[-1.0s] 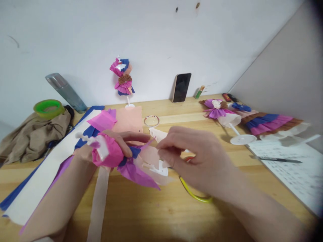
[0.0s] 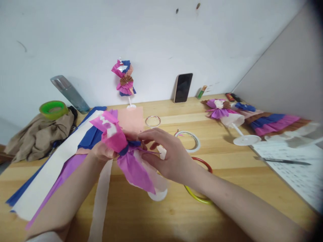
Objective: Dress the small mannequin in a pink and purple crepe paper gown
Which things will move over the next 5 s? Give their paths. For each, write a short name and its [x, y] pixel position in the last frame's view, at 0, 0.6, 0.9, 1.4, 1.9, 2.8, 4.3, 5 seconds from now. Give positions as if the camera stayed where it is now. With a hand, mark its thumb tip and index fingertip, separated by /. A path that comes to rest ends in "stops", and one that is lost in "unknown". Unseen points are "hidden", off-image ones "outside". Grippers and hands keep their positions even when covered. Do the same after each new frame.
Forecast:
small mannequin in pink and purple crepe paper gown: [130, 153] [145, 158] [148, 161] [144, 159] stops
left hand: [115, 155]/[135, 141] [140, 142]/[149, 135] [148, 146]/[152, 146] [145, 172]/[143, 155] [137, 152]/[132, 158] [137, 152]/[136, 156] [142, 163]/[147, 152] [150, 173]/[145, 154]
right hand: [142, 153]/[136, 144] [153, 146]/[157, 150] [155, 148]/[156, 149] [150, 154]/[149, 151] [153, 154]/[149, 157] [151, 160]/[149, 155] [150, 155]/[149, 160] [151, 154]/[149, 156]

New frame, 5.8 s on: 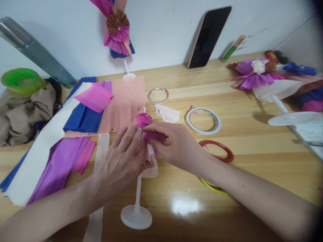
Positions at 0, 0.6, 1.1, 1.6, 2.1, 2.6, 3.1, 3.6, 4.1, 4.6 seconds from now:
small mannequin in pink and purple crepe paper gown: [143, 144] [143, 144] [144, 143] [143, 142] [140, 144] [141, 144] [141, 145] [140, 149] [142, 153] [141, 155]
left hand: [151, 156]/[146, 138] [147, 156]/[145, 140] [142, 151]/[145, 139] [142, 154]/[146, 143] [146, 168]/[143, 146] [139, 140]/[134, 145] [140, 134]/[134, 137] [143, 141]/[144, 142] [147, 148]/[149, 157] [145, 165]/[148, 162]
right hand: [150, 138]/[140, 137] [150, 140]/[141, 137] [160, 125]/[149, 127] [150, 137]/[143, 134] [149, 138]/[142, 136] [149, 139]/[148, 146] [151, 143]/[145, 148] [150, 158]/[146, 155] [146, 169]/[143, 166] [170, 175]/[158, 180]

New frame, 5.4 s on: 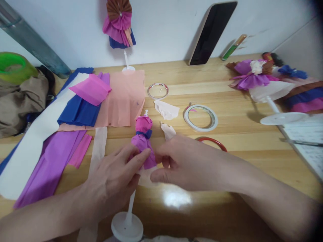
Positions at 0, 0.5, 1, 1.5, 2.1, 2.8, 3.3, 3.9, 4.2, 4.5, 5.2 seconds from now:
small mannequin in pink and purple crepe paper gown: [142, 150] [140, 151] [138, 150] [136, 151] [137, 150] [136, 149] [136, 156] [135, 159] [139, 157] [143, 158] [146, 159]
left hand: [134, 165]/[152, 153] [127, 158]/[136, 151] [129, 153]/[134, 156] [129, 153]/[134, 153] [130, 158]/[137, 158] [126, 154]/[136, 138] [140, 180]/[151, 169] [128, 154]/[132, 146] [138, 158]/[136, 139] [145, 160]/[140, 136] [143, 159]/[137, 155]
right hand: [150, 172]/[169, 174] [147, 184]/[155, 184] [142, 189]/[137, 183] [141, 181]/[133, 170] [137, 183]/[133, 166] [147, 155]/[141, 147] [145, 161]/[139, 153] [144, 163]/[142, 160] [156, 157]/[146, 143] [164, 165]/[146, 159] [167, 156]/[162, 161]

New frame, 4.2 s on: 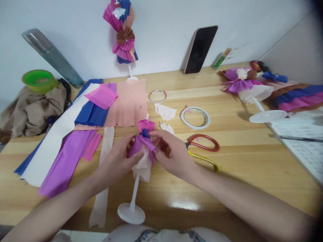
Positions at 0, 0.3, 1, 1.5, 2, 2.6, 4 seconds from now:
small mannequin in pink and purple crepe paper gown: [142, 149] [146, 149] [148, 149] [149, 149] [149, 148] [149, 147] [150, 151]
left hand: [141, 150]/[139, 136] [147, 152]/[143, 132] [146, 151]/[140, 147] [142, 142]/[141, 148] [154, 153]/[158, 151] [156, 153]/[157, 151] [142, 144]/[138, 152]
right hand: [157, 149]/[148, 136] [163, 153]/[148, 146] [165, 147]/[161, 150] [166, 147]/[159, 147] [163, 141]/[164, 146] [165, 144]/[162, 148] [158, 155]/[148, 147]

